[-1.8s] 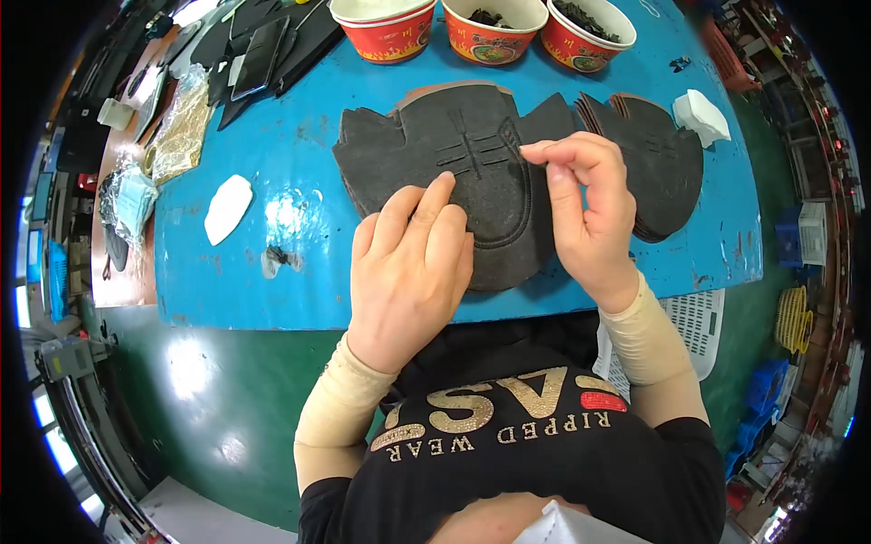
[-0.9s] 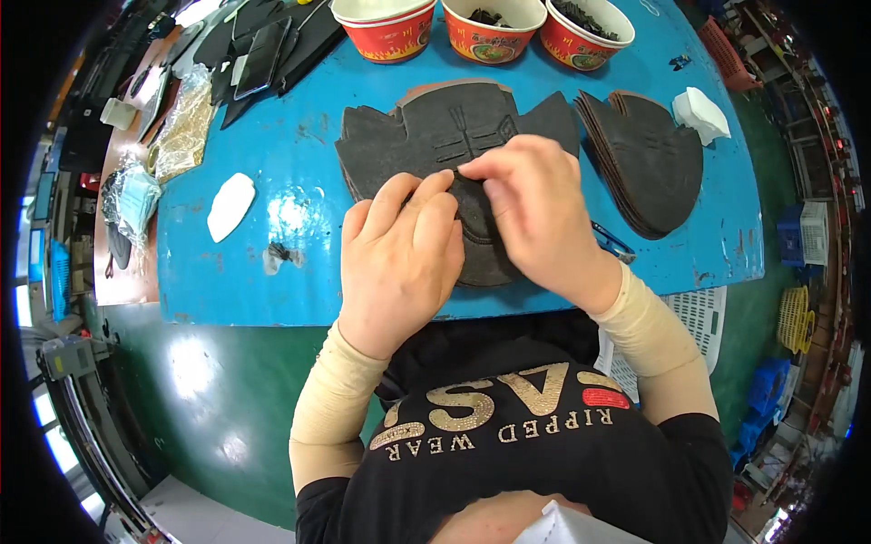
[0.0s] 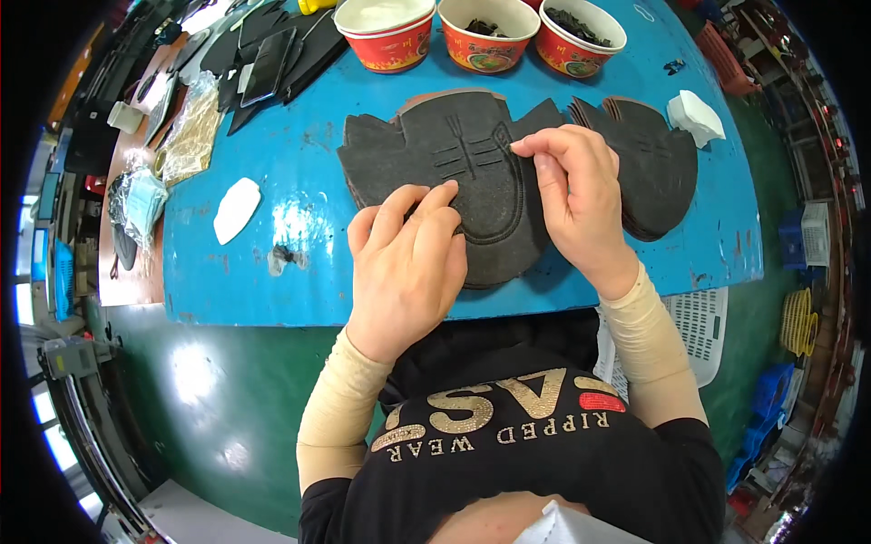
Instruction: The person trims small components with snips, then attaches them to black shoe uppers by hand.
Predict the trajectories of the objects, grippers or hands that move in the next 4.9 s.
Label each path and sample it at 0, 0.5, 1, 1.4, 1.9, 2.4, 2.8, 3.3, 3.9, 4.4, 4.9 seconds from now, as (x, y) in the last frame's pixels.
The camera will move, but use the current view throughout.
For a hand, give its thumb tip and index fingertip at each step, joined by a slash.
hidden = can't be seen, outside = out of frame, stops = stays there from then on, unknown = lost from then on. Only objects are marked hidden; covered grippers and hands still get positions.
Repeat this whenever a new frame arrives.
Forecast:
black shoe upper: (465, 177) (465, 177) (465, 177) (465, 177) (465, 177) (456, 182) (488, 201) (628, 150) (649, 160) stops
small bundle of black strips: hidden hidden hidden hidden (366, 291) (369, 288) (397, 298) (440, 313) (504, 334) (467, 307) (470, 280)
left hand: (444, 236)/(453, 219) (455, 248)/(462, 230) (456, 252)/(463, 235) (456, 254)/(462, 234) (375, 292)/(360, 281) (375, 279)/(364, 279) (366, 276)/(353, 271) (352, 265)/(333, 264) (496, 344)/(496, 325) (464, 323)/(464, 293) (464, 296)/(455, 267)
right hand: (534, 160)/(524, 149) (514, 184)/(492, 170) (531, 160)/(516, 145) (516, 173)/(496, 167) (569, 166)/(585, 139) (534, 173)/(565, 131) (591, 194)/(623, 189) (685, 147)/(689, 145) (554, 331)/(565, 320) (488, 321)/(478, 303) (489, 287)/(492, 262)

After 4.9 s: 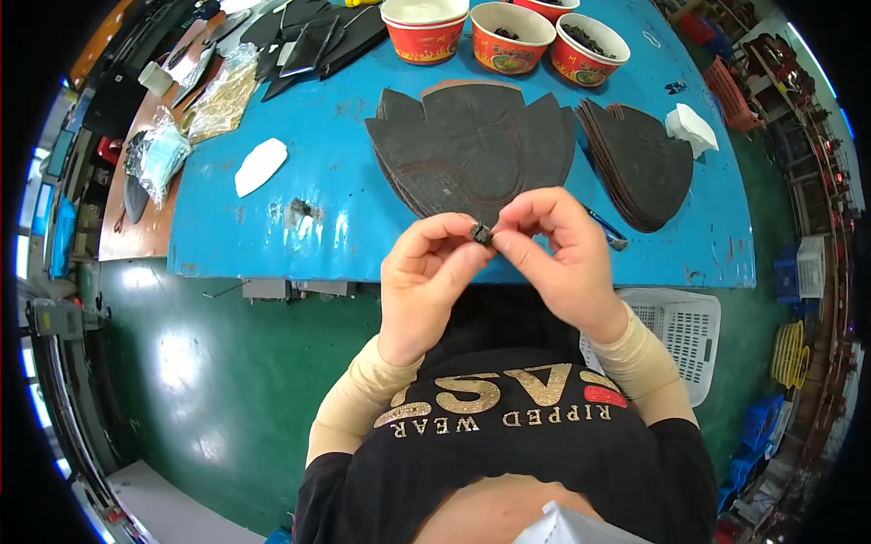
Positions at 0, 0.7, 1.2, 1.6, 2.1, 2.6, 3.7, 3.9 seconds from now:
thin black strip: hidden (494, 234) (504, 130) (510, 152) (500, 156) stops
left hand: (475, 250)/(469, 222) (463, 240)/(463, 217) (465, 241)/(468, 209) (474, 244)/(474, 209) (480, 239)/(487, 202) (486, 211)/(493, 185) (492, 204)/(501, 180) (493, 207)/(501, 182)
right hand: (499, 241)/(504, 218) (521, 227)/(532, 205) (522, 132)/(533, 117) (526, 152)/(536, 137) (518, 158)/(526, 140) (514, 159)/(522, 147) (524, 157)/(525, 144) (543, 161)/(532, 142)

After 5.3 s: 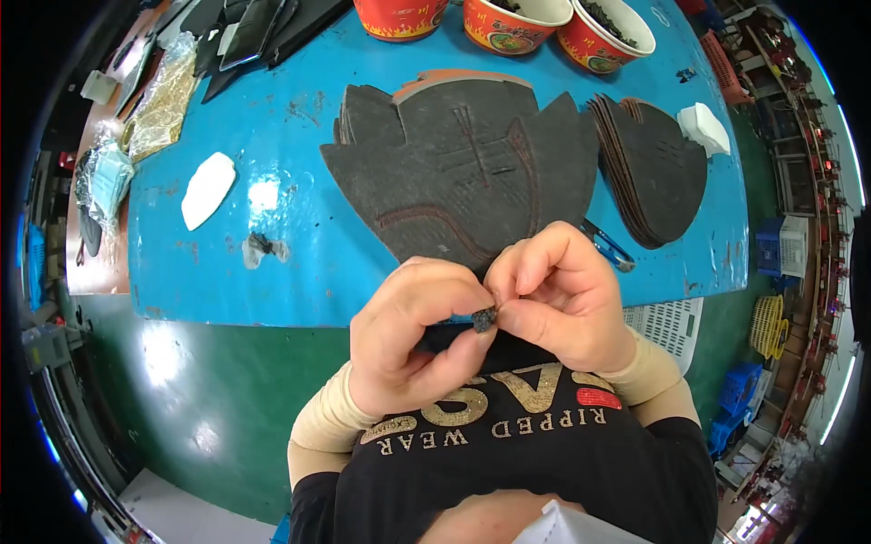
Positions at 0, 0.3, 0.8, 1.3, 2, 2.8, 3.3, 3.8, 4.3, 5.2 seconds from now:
small bundle of black strips: (483, 320) (449, 305) (462, 273) hidden hidden hidden hidden hidden hidden hidden
thin black strip: hidden (494, 297) (469, 182) (470, 182) (462, 183) (471, 183) stops
left hand: (484, 328)/(480, 299) (461, 312)/(450, 288) (444, 276)/(452, 253) (444, 254)/(455, 230) (451, 244)/(458, 219) (450, 243)/(463, 221) (451, 240)/(459, 219) (452, 240)/(459, 217) (413, 225)/(430, 192) (363, 197)/(366, 149)
right hand: (500, 324)/(521, 287) (513, 292)/(554, 254) (495, 180)/(503, 165) (489, 183)/(499, 170) (485, 186)/(490, 184) (529, 190)/(510, 178) (503, 195)/(489, 180) (508, 189)/(490, 179) (463, 185)/(455, 175) (379, 148)/(384, 150)

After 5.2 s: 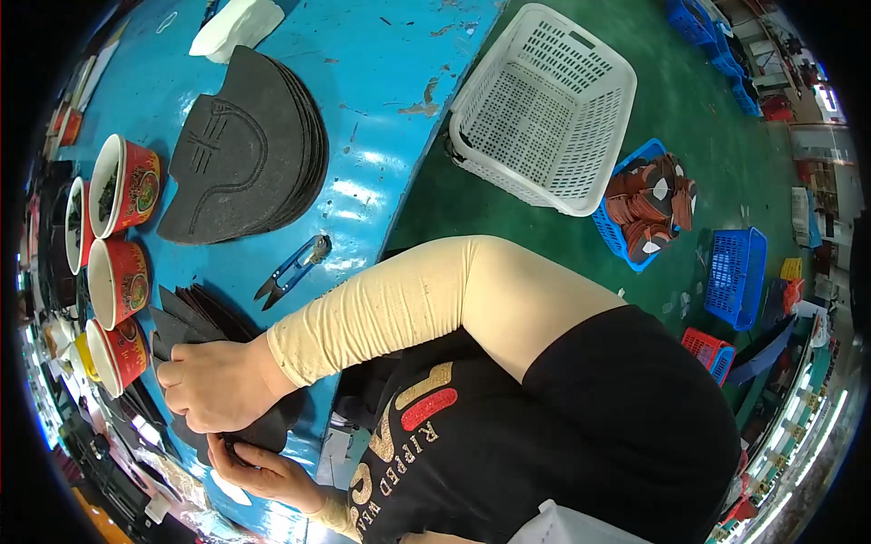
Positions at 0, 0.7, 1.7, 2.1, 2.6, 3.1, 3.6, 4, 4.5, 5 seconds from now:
black shoe upper: (204, 340) (204, 340) (204, 340) (204, 340) (204, 340) (204, 340) (204, 340) (249, 344) (252, 344) (248, 334)
small bundle of black strips: hidden hidden hidden hidden (265, 438) (261, 443) (259, 445) (257, 446) (276, 467) (248, 447)
left hand: (232, 448)/(206, 434) (234, 445)/(208, 434) (263, 416)/(245, 423) (265, 411)/(249, 418) (272, 420)/(256, 430) (276, 422)/(253, 442) (271, 419)/(253, 425) (268, 427)/(249, 442) (287, 450)/(270, 472) (262, 445)/(246, 446)
right hand: (207, 425)/(211, 414) (212, 421)/(213, 411) (211, 359)/(200, 382) (230, 357)/(217, 383) (225, 349)/(217, 374) (241, 358)/(231, 386) (230, 350)/(216, 387) (174, 339)/(150, 334) (130, 273)/(132, 264) (135, 272)/(137, 267)

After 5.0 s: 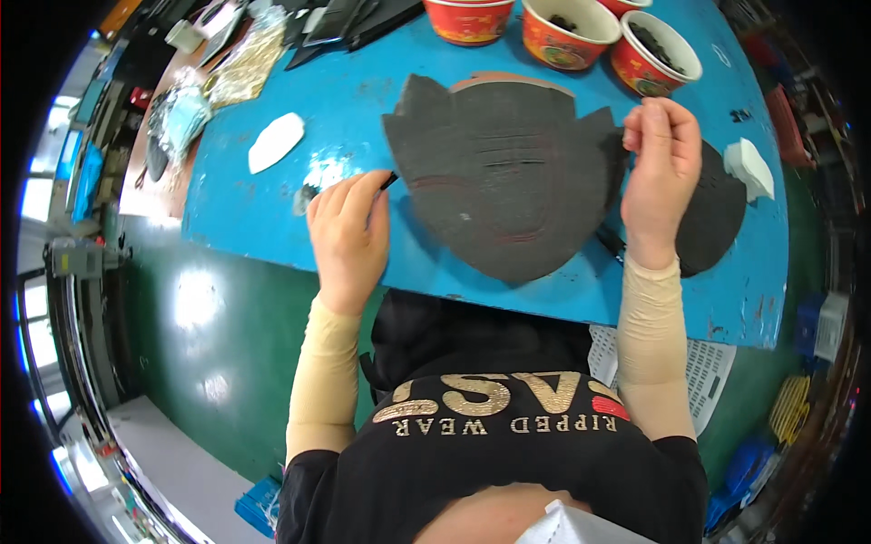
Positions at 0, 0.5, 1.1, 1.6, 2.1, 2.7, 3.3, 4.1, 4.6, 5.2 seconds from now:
small bundle of black strips: (309, 193) (320, 195) (345, 181) (381, 212) (411, 195) hidden hidden hidden hidden hidden
blue thread snips: (611, 243) (611, 243) (611, 243) hidden hidden hidden hidden hidden (625, 245) (604, 190)
left hand: (384, 195)/(385, 175) (336, 201)/(315, 181) (328, 195)/(331, 184) (373, 216)/(385, 185) (443, 209)/(429, 175) (490, 226)/(498, 208) (505, 215)/(512, 196) (515, 207)/(521, 189) (523, 203)/(533, 183) (521, 202)/(532, 178)
right hand: (652, 107)/(645, 102) (648, 112)/(643, 107) (635, 121)/(635, 114) (430, 215)/(410, 196) (514, 137)/(515, 128) (563, 160)/(570, 148) (561, 163)/(561, 151) (575, 172)/(561, 159) (630, 283)/(638, 255) (600, 172)/(582, 208)

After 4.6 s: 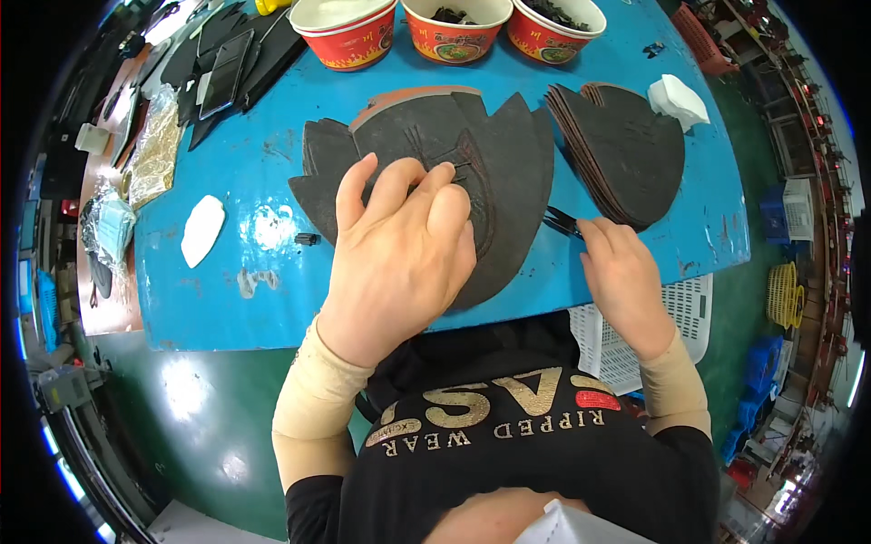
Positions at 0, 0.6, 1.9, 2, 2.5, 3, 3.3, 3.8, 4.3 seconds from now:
blue thread snips: (569, 226) (533, 189) (556, 222) (557, 123) (463, 121) (616, 316) (614, 313) (581, 198) (463, 164)
left hand: (452, 224)/(456, 201) (450, 224)/(454, 196) (448, 226)/(447, 206) (442, 221)/(449, 200) (440, 214)/(444, 195) (432, 186)/(444, 168) (437, 184)/(440, 171) (427, 209)/(439, 186) (431, 208)/(438, 186)
right hand: (586, 254)/(586, 226) (521, 168)/(514, 207) (523, 167)/(515, 197) (532, 144)/(533, 145) (468, 151)/(480, 116) (609, 331)/(612, 319) (618, 324)/(620, 311) (562, 224)/(560, 216) (483, 173)/(480, 154)

